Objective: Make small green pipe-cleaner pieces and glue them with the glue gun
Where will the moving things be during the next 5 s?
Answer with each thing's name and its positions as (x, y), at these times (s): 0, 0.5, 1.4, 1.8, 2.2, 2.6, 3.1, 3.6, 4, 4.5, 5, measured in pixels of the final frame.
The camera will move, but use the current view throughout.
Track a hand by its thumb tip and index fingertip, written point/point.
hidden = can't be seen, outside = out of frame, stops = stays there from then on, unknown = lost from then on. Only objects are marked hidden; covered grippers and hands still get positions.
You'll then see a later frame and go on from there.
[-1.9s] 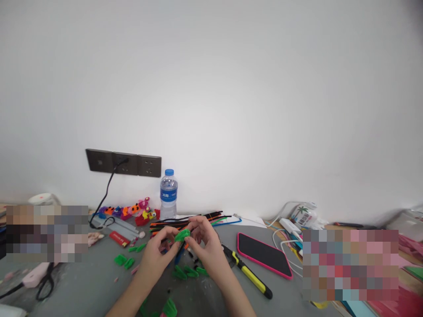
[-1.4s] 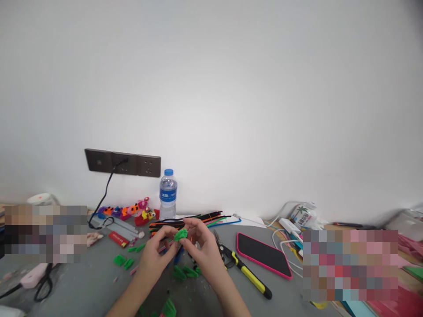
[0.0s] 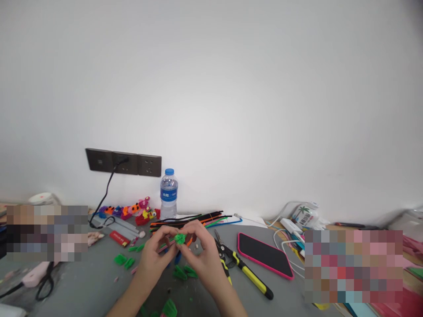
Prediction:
left hand: (176, 241)/(178, 237) (177, 242)/(179, 237) (177, 242)/(175, 248) (179, 242)/(180, 242) (180, 240)/(181, 241) (178, 239)/(179, 239) (179, 242)/(178, 247) (176, 239)/(178, 237) (175, 239)/(177, 238) (174, 239)/(175, 240) (176, 238)/(176, 242)

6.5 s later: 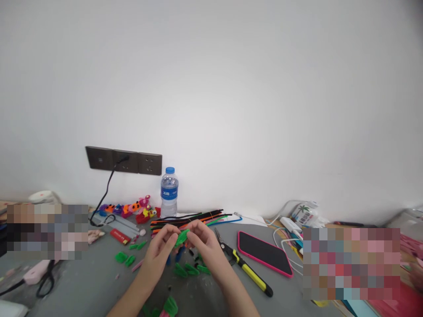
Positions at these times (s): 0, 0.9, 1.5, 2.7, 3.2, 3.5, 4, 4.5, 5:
green pipe-cleaner piece: (182, 237) (183, 237) (182, 235) (179, 235) (180, 240) (184, 245) (184, 248) (184, 248) (185, 258)
left hand: (178, 232)/(180, 236) (179, 233)/(178, 244) (181, 236)/(179, 238) (180, 239)/(179, 237) (180, 241)/(182, 237) (182, 242)/(181, 238) (183, 248)/(183, 241) (183, 248)/(182, 242) (185, 255)/(183, 251)
right hand: (187, 231)/(186, 233) (187, 232)/(188, 235) (188, 229)/(190, 234) (187, 235)/(185, 241) (187, 235)/(187, 240) (188, 234)/(189, 239) (187, 237)/(188, 242) (187, 237)/(189, 242) (187, 248)/(188, 249)

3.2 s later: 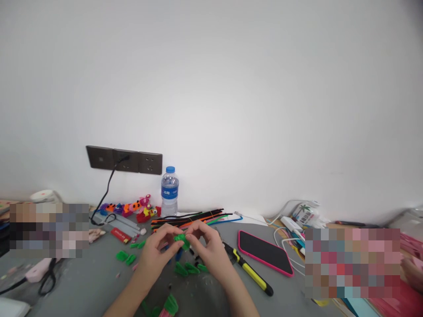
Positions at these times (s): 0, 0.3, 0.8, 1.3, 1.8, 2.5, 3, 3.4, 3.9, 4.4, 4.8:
green pipe-cleaner piece: (180, 239) (184, 244) (185, 247) (184, 247) (185, 257) (186, 260) (186, 251) (189, 250) (192, 248) (191, 247) (191, 244)
pink hot glue gun: (49, 260) (49, 260) (49, 260) (49, 260) (49, 260) (49, 260) (49, 260) (49, 260) (49, 260) (52, 250) (55, 246)
left hand: (181, 240)/(182, 236) (182, 241)/(182, 237) (183, 247)/(183, 240) (184, 247)/(182, 241) (185, 254)/(183, 250) (186, 257)/(185, 253) (185, 250)/(184, 245) unknown
right hand: (188, 235)/(188, 239) (189, 233)/(190, 238) (188, 236)/(189, 241) (188, 236)/(189, 241) (187, 247)/(188, 248) (188, 252)/(190, 253) (191, 237)/(191, 240) (159, 245)/(154, 248) outside (49, 285)/(60, 252) (25, 279)/(48, 268)

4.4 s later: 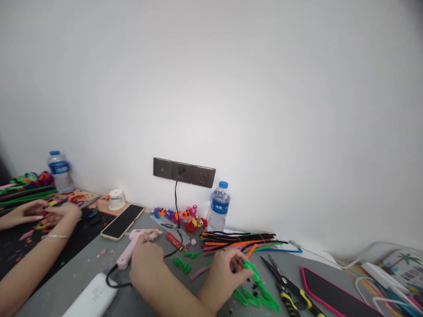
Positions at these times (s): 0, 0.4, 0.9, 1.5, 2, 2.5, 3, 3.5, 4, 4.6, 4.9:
green pipe-cleaner piece: (252, 271) (250, 267) (242, 255) (231, 241) (223, 230) (224, 233) stops
pink hot glue gun: (134, 240) (137, 238) (140, 234) (163, 228) (266, 246) (266, 253) (260, 255) (259, 254) (259, 254) (259, 255) (257, 257)
left hand: (252, 276)/(251, 266) (248, 268)/(246, 260) (242, 256)/(236, 251) unknown
right hand: (128, 270)/(133, 242) (116, 259)/(126, 254) (124, 265)/(130, 243) (157, 258)/(155, 232) (267, 253)/(247, 248) (264, 261)/(245, 262) (259, 262)/(245, 267) (256, 261)/(243, 268) (256, 261)/(244, 272) (257, 261)/(244, 272) (251, 264)/(243, 273)

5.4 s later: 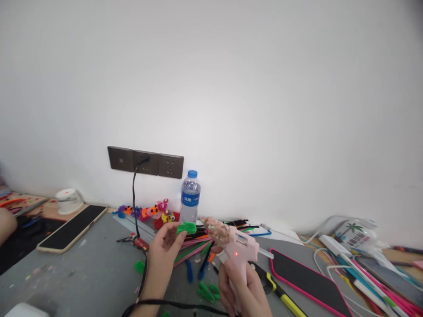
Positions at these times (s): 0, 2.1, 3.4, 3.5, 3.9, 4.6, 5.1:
green pipe-cleaner piece: (186, 229) (187, 228) (203, 247) (205, 249) (206, 253) (208, 258) (208, 259)
pink hot glue gun: (237, 247) (64, 269) stops
left hand: (184, 231)/(181, 228) (185, 229)/(182, 227) (201, 244)/(202, 238) (203, 245)/(203, 240) (205, 247)/(204, 245) (208, 249)/(210, 248) (208, 250)/(210, 250)
right hand: (226, 257)/(218, 274) (151, 278)/(132, 266) (216, 247)/(214, 247) (216, 247)/(214, 247) (216, 253)/(214, 251) (217, 255)/(218, 259) (217, 256)/(217, 260)

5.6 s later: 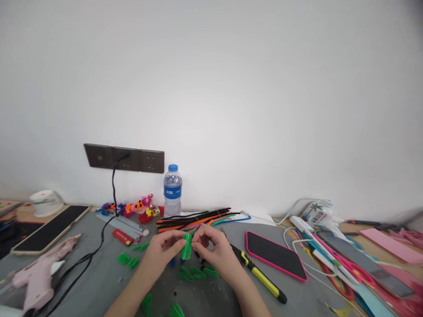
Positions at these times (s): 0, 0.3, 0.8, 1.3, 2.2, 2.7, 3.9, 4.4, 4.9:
green pipe-cleaner piece: (186, 246) (186, 245) (185, 239) (183, 236) (184, 234) (184, 235) stops
left hand: (187, 240)/(191, 238) (186, 240)/(189, 239) (183, 234)/(181, 233) (179, 232)/(182, 226) (180, 231)/(180, 228) (181, 231)/(181, 228) stops
right hand: (194, 242)/(195, 246) (195, 242)/(198, 244) (193, 238)/(194, 242) (192, 233)/(194, 236) (191, 245)/(189, 238) (190, 246)/(188, 240) (188, 246)/(189, 242) (189, 249)/(189, 243) (190, 250)/(189, 244)

